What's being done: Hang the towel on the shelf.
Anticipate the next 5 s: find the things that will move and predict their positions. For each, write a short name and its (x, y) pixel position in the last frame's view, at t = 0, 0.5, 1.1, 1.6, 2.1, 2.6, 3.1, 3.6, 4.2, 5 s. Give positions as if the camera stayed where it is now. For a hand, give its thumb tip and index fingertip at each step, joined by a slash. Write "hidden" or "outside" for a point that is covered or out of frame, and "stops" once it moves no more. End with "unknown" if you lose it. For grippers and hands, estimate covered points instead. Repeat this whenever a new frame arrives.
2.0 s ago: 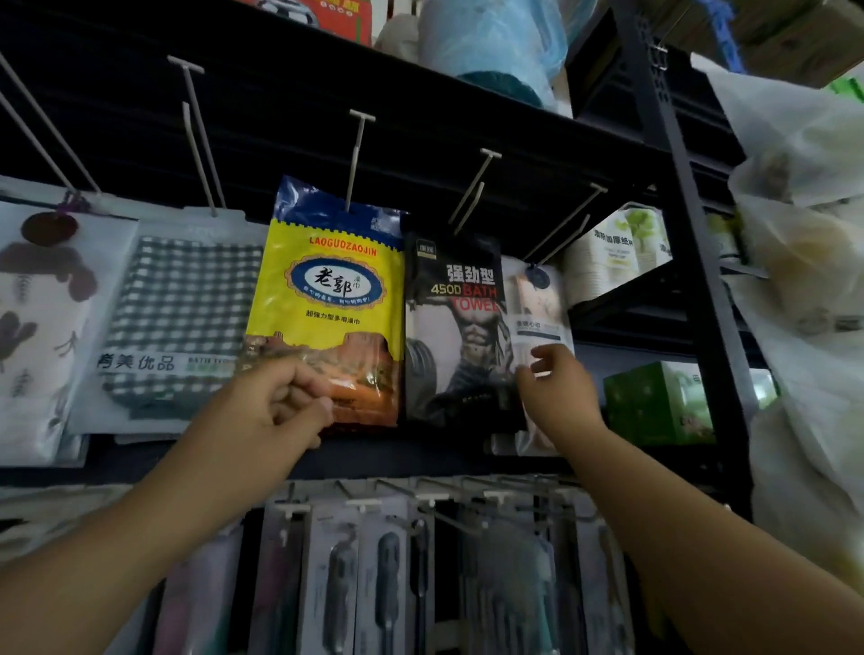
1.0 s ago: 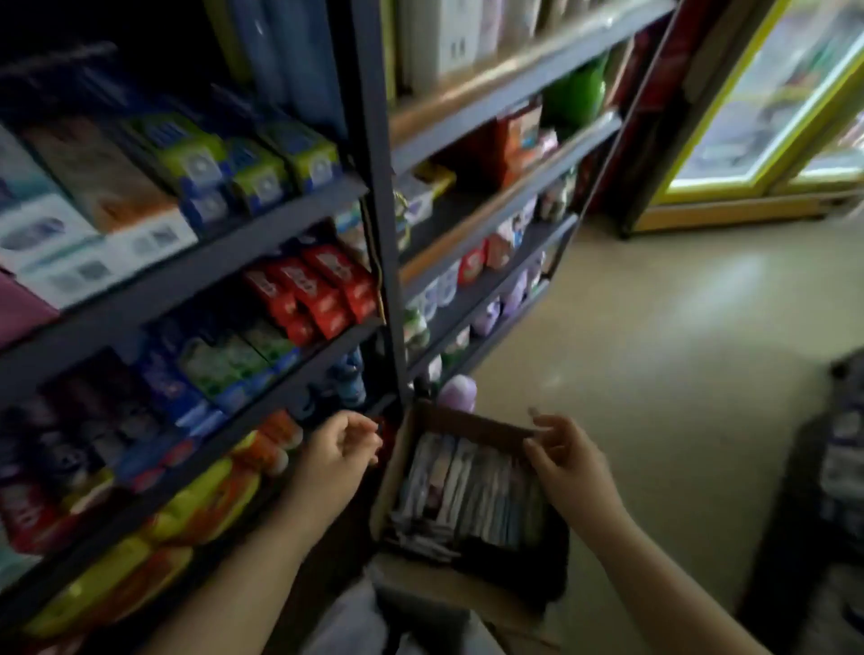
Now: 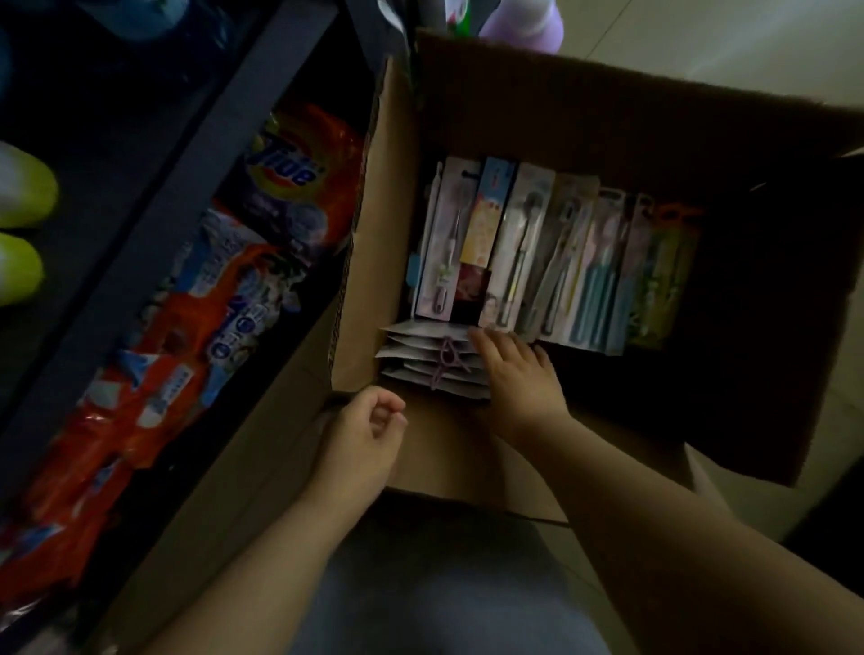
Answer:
acorn-print towel pack: (435, 367) (435, 367) (432, 357) (434, 346) (658, 253) hidden hidden hidden hidden hidden
left hand: (403, 415)/(410, 409) (390, 399)/(399, 393) (395, 398)/(403, 392) (391, 398)/(399, 389) (499, 382)/(436, 168) unknown
right hand: (477, 395)/(476, 317) (454, 392)/(470, 340) (470, 363)/(463, 321) (484, 338)/(460, 312) outside unknown

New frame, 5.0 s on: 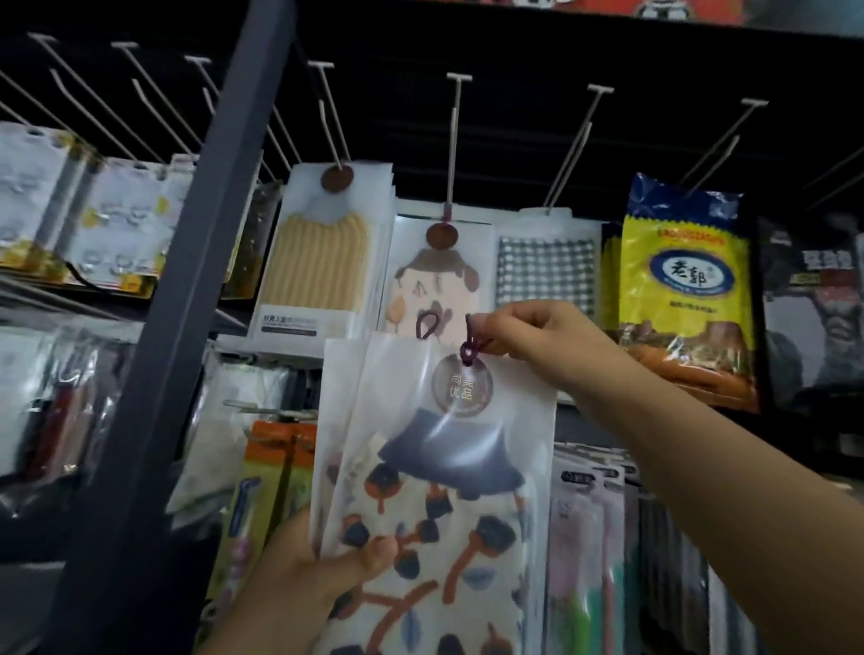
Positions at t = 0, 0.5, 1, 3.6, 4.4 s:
acorn-print towel pack: (435, 527) (445, 470) (437, 428) hidden hidden
left hand: (406, 548)/(401, 501) (439, 483)/(416, 443) (404, 448)/(394, 428) unknown
right hand: (465, 312)/(470, 342) (444, 265)/(474, 294) (477, 224)/(486, 250) unknown

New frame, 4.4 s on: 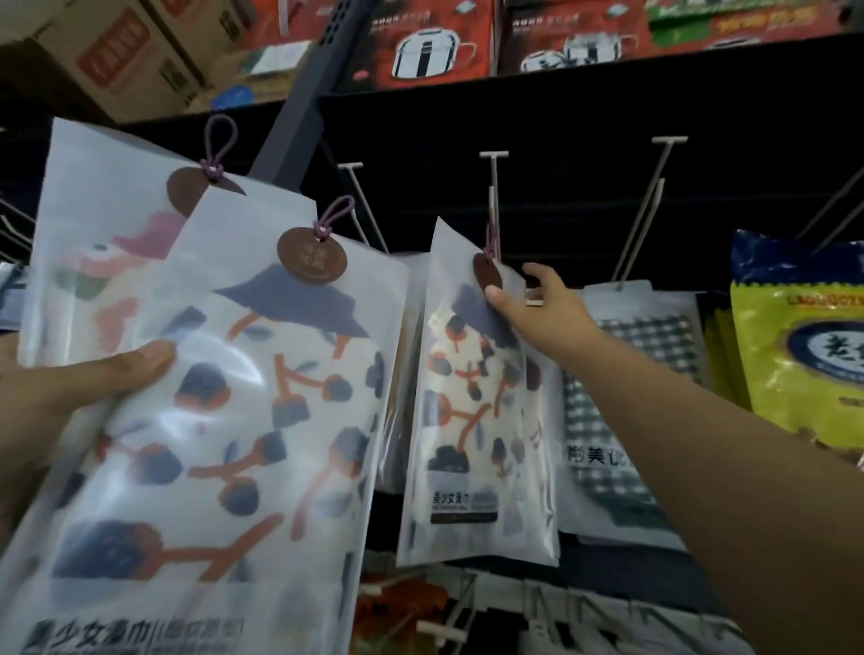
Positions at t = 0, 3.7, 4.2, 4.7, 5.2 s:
pink floral towel pack: hidden (194, 419) (342, 438) (442, 389) (420, 368)

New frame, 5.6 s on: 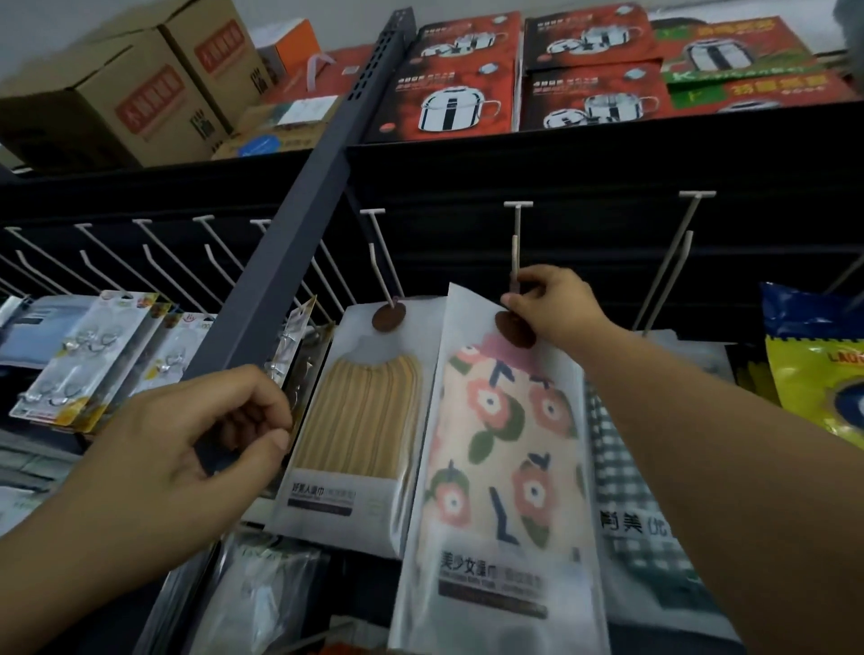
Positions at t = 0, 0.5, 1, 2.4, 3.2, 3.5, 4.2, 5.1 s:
pink floral towel pack: (499, 479) (499, 483) (522, 453) stops
left hand: (283, 443)/(290, 439) (272, 446)/(287, 443) (323, 441)/(317, 434) unknown
right hand: (504, 296)/(515, 274) (501, 381)/(517, 335) (604, 530)/(593, 486) unknown

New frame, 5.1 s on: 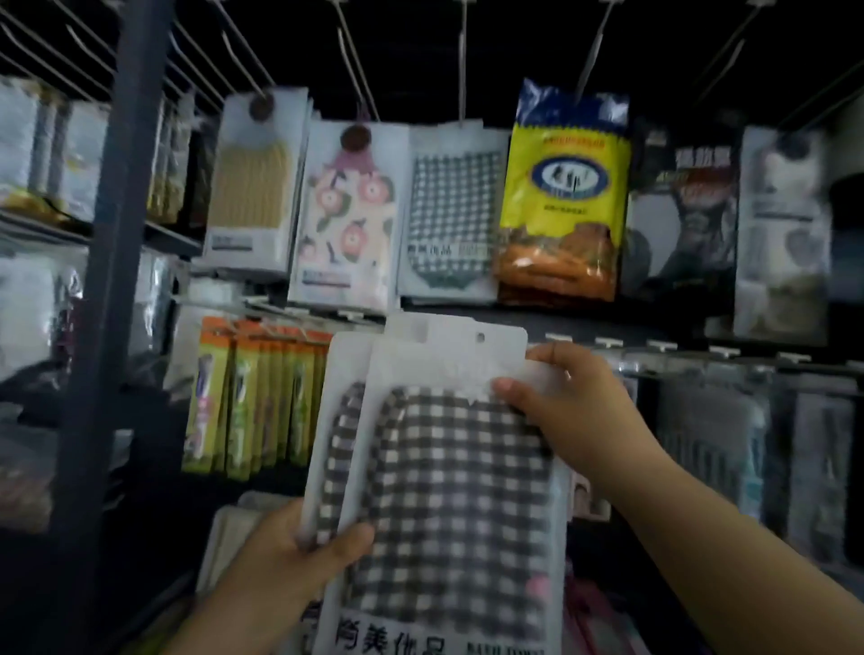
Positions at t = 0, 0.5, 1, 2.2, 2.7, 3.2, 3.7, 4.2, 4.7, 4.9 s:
gray checkered towel pack: (456, 500) (438, 315) (444, 225) (433, 184) (455, 209) (452, 210) (448, 239) (443, 273) stops
gray checkered towel pack: (335, 466) (324, 278) (363, 175) (288, 212) (302, 208) (319, 204) (435, 184) (445, 161) (446, 181) (443, 181)
left hand: (382, 554)/(384, 508) (370, 300)/(371, 290) (411, 183)/(400, 195) (275, 181)/(259, 191) unknown
right hand: (495, 372)/(516, 366) (456, 169)/(474, 164) (474, 133)/(499, 139) (453, 107)/(487, 113) (470, 148)/(512, 126) (464, 156)/(485, 119) (459, 154)/(460, 159) (463, 129)/(471, 138) (465, 147)/(477, 159) (464, 152)/(477, 163)

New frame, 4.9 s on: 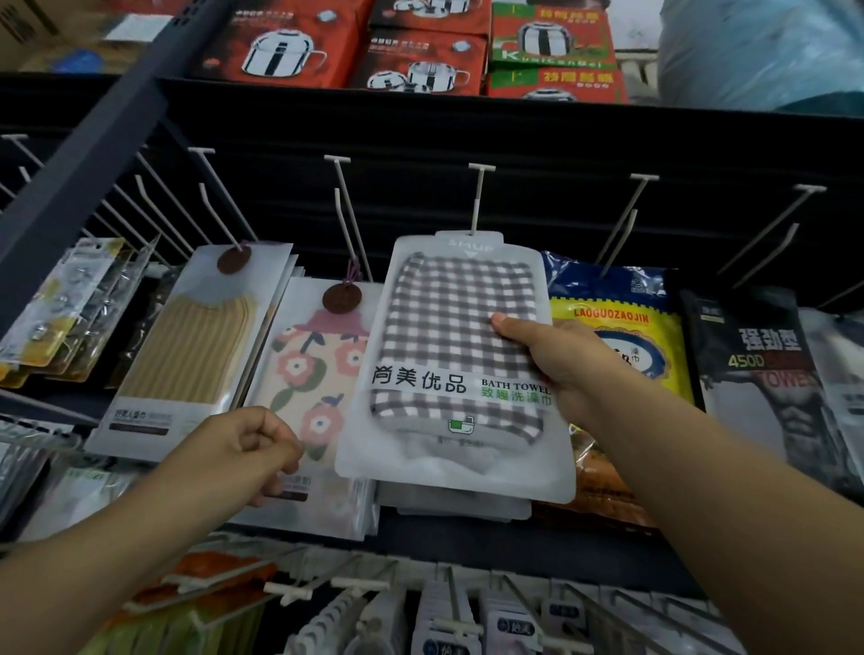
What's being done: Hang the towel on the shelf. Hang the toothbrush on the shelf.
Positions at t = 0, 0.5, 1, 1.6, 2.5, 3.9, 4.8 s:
gray checkered towel pack: (459, 362) (451, 399) (445, 398) (441, 451) hidden hidden hidden
left hand: (292, 451)/(295, 459) (290, 466)/(290, 485) (274, 483)/(280, 499) (279, 535)/(280, 559) unknown
right hand: (485, 325)/(498, 338) (471, 367)/(504, 386) (478, 426)/(506, 378) (715, 615)/(722, 587) unknown

